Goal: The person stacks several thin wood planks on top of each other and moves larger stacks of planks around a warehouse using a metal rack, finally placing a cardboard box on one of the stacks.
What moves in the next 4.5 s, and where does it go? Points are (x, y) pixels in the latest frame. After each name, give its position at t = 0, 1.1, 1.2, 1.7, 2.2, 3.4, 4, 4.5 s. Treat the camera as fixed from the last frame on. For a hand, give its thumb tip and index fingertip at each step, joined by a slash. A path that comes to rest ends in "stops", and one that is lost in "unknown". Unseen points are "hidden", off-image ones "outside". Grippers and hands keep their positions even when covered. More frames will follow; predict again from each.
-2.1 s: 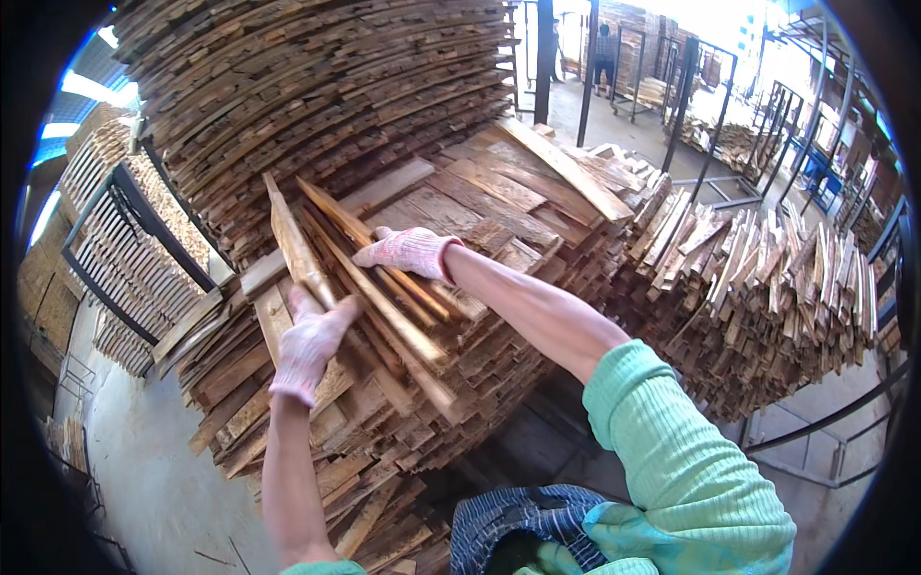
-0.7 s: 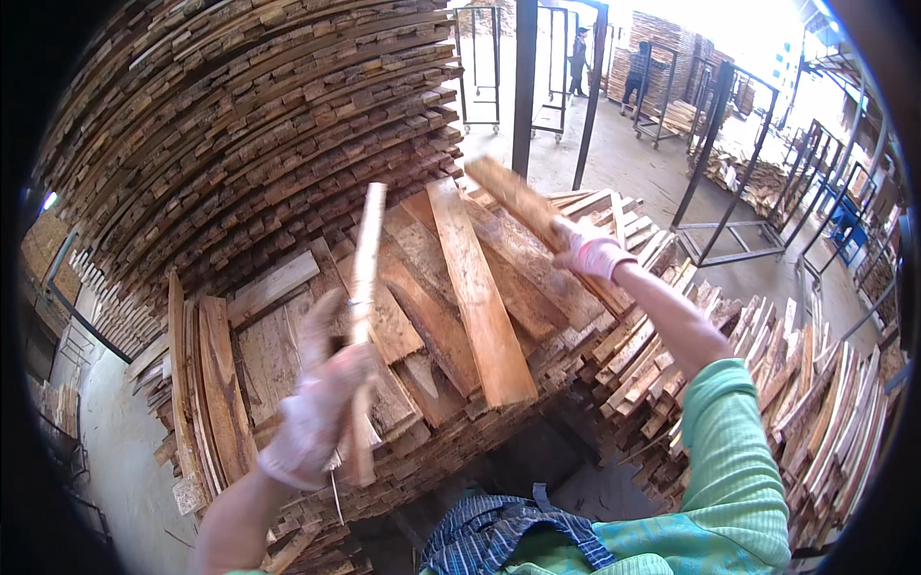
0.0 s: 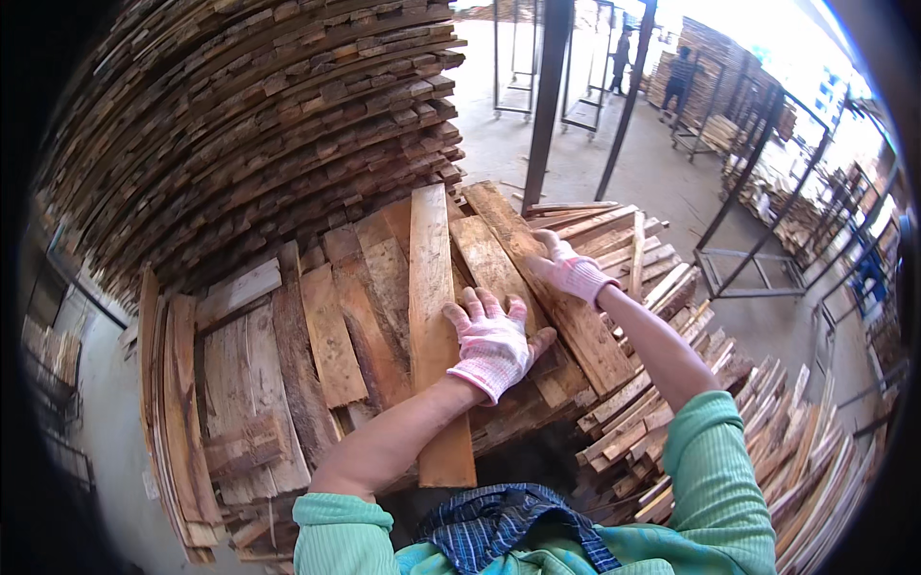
wide orange-tan plank: (436, 331) (189, 440) (195, 440) (187, 462) (179, 438) hidden hidden hidden
short pale plank: (499, 295) (467, 302) (467, 302) hidden hidden hidden hidden hidden
mottled brown plank: (547, 287) (500, 269) stops
streaked tan plank: hidden hidden hidden (308, 362) (356, 280) (398, 262) (393, 264) (395, 248)
long pale knotty plank: hidden hidden hidden hidden hidden (247, 398) (226, 376) (225, 555)
left hand: (549, 331)/(508, 295) (212, 432)/(184, 401) (204, 418)/(188, 392) (266, 332)/(247, 313) (201, 438)/(168, 405) (260, 340)/(235, 297) (228, 402)/(197, 358) (217, 558)/(212, 536)
right hand: (526, 256)/(538, 232) (344, 389)/(336, 359) (319, 414)/(311, 386) (215, 303)/(231, 303) (370, 315)/(328, 276) (404, 282)/(379, 255) (386, 281)/(360, 256) (518, 230)/(524, 204)

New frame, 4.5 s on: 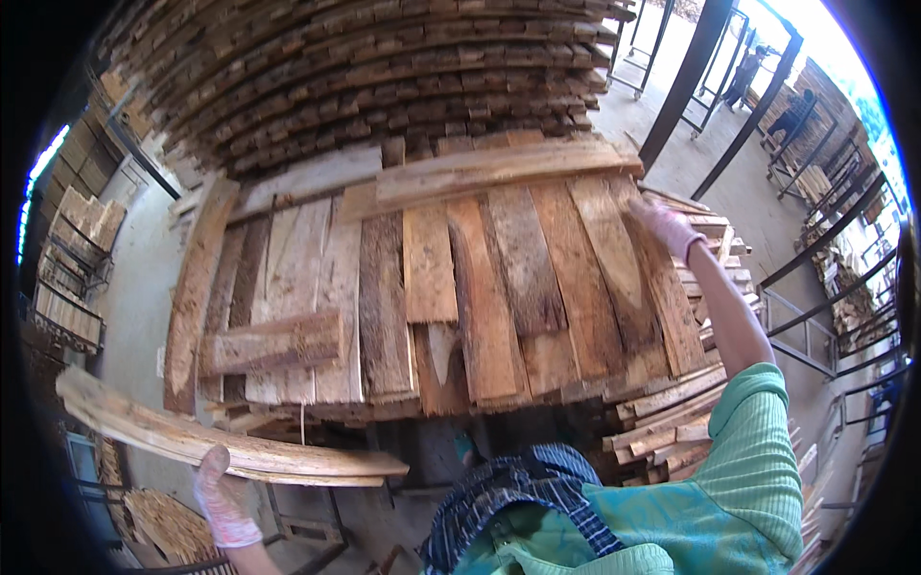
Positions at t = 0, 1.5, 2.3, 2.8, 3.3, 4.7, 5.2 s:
long pale knotty plank: (223, 446) (610, 423) (644, 216) (634, 232) (552, 295) (555, 282) (555, 282)
long golden-brown plank: (196, 295) (196, 295) (196, 295) (196, 295) (196, 295) (196, 295) (233, 209)
left hand: (213, 450)/(213, 421) (605, 425)/(554, 380) (641, 391)/(638, 342) (667, 384)/(678, 339) (474, 360)/(470, 345) (308, 217)/(276, 201) (271, 189)/(257, 169)
right hand: (635, 196)/(645, 173) (660, 415)/(631, 357) (666, 268)/(654, 218) (679, 272)/(684, 218) (563, 333)/(537, 276) (489, 277)/(484, 237) (302, 184)/(322, 150)

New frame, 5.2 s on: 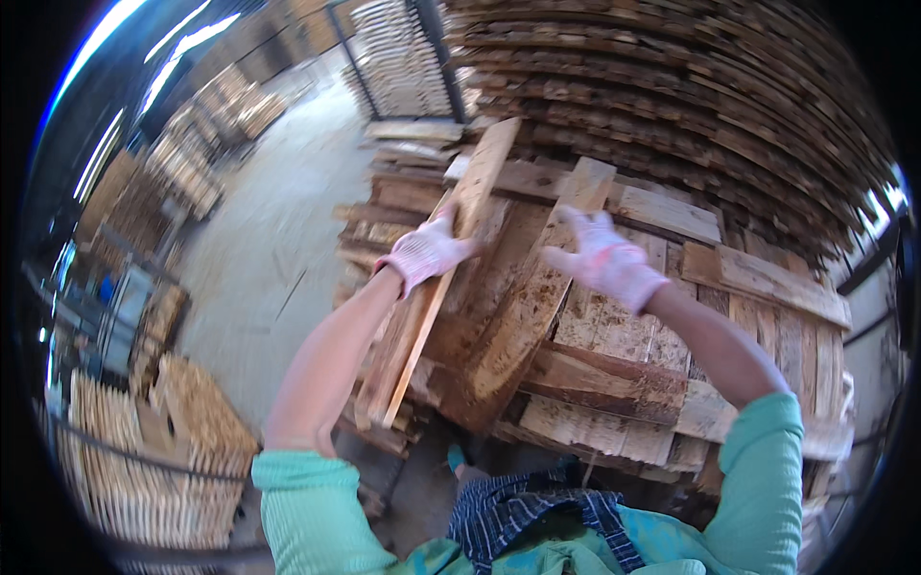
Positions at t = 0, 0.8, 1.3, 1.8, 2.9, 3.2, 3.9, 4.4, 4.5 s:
streaked tan plank: (784, 287) (784, 287) (784, 287) (784, 287) (782, 347) (773, 345) (703, 221) (504, 276) (501, 274)
broad brown plank: (528, 299) (542, 305) (473, 277) (466, 296) (439, 301) stops
long golden-brown plank: (439, 273) (411, 279) (421, 274) (448, 276) (813, 291) (803, 286) (766, 283) (717, 280) (717, 280)
left hand: (483, 248)/(448, 205) (453, 259)/(435, 217) (463, 219)/(439, 186) (488, 252)/(458, 202) (769, 302)/(787, 272) (764, 302)/(785, 279) (428, 219)/(436, 196) (372, 317)/(377, 279) (350, 332)/(353, 298)
right hand: (546, 263)/(562, 216) (519, 250)/(552, 210) (484, 219)/(495, 201) (520, 288)/(531, 263) (708, 382)/(716, 318) (705, 383)/(710, 321) (672, 233)/(683, 171) (469, 192)/(521, 166) (466, 203)/(523, 172)

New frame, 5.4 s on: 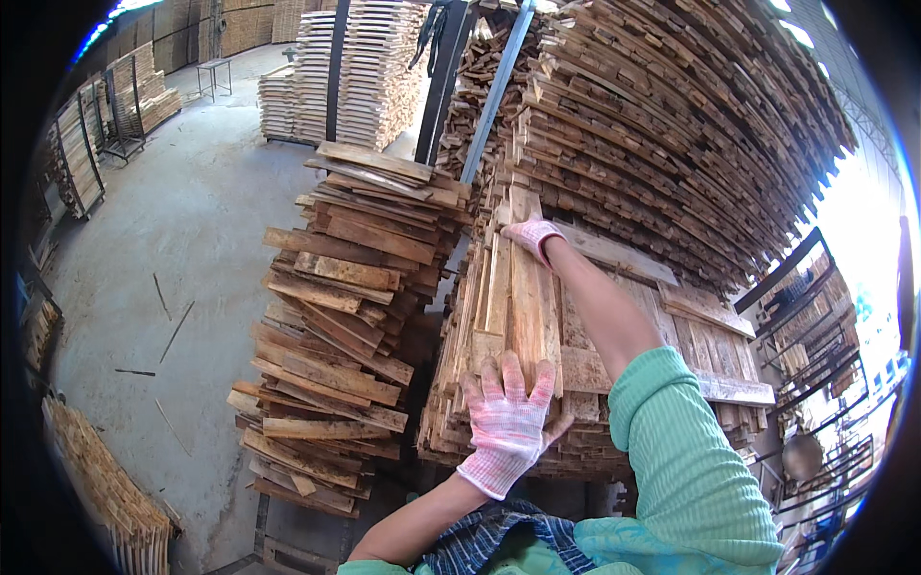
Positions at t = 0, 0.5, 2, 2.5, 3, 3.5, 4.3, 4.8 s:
bundle of tan planks: hidden hidden (314, 390) (324, 383) (333, 391) (337, 398) (324, 448) (342, 451)
left hand: (565, 414)/(546, 364) (540, 410)/(526, 373) (416, 487)/(400, 488) (364, 398)/(356, 419) (365, 408)/(357, 419) (359, 412)/(358, 411) (349, 472)/(346, 471) (368, 465)/(366, 470)
right hand: (504, 235)/(528, 224) (502, 233)/(531, 217) (353, 410)/(355, 396) (355, 387)/(361, 358) (357, 397)/(370, 374) (355, 405)/(368, 379) (359, 458)/(369, 458) (357, 456)/(374, 438)

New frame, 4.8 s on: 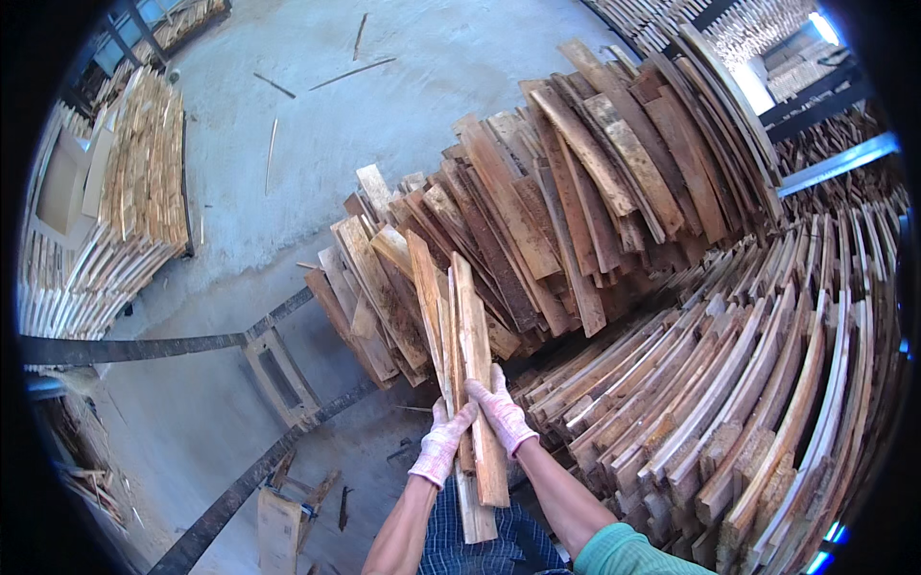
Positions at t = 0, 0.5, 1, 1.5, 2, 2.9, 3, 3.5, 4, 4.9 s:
bundle of tan planks: (463, 374) (545, 317) hidden (794, 543) (805, 545) hidden (844, 504) (826, 506) (812, 533) (823, 447)
long orange plank: hidden hidden hidden hidden hidden (789, 521) (778, 554) outside hidden hidden
left hand: (472, 405)/(455, 395) (483, 523)/(441, 407) unknown
right hand: (468, 382)/(497, 364) (486, 466)/(549, 361) unknown

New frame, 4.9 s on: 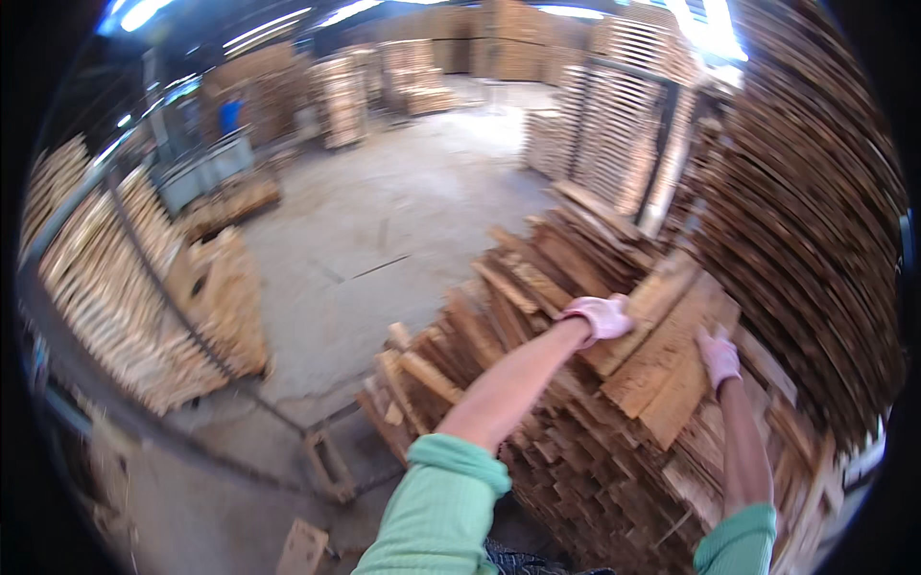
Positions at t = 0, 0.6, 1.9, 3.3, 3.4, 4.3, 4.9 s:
streaked tan plank: (640, 309) (617, 286) hidden hidden hidden hidden hidden
bundle of tan planks: (669, 345) (640, 313) (642, 301) hidden hidden hidden hidden
smooth tan plank: (694, 374) (670, 346) (676, 324) hidden hidden hidden hidden
bundle of pale and reddish planks: hidden hidden (376, 353) (426, 371) (424, 374) (411, 383) (399, 394)
left hand: (633, 316)/(616, 299) (622, 296)/(591, 275) (486, 326)/(489, 334) (459, 403)/(446, 425) (461, 402)/(440, 427) (415, 428)/(399, 434) (392, 427)/(386, 444)
right hand: (693, 326)/(714, 320) (671, 302)/(694, 289) (403, 261)/(413, 249) (520, 416)/(525, 427) (518, 418)/(519, 425) (441, 413)/(459, 413) (417, 427)/(433, 431)

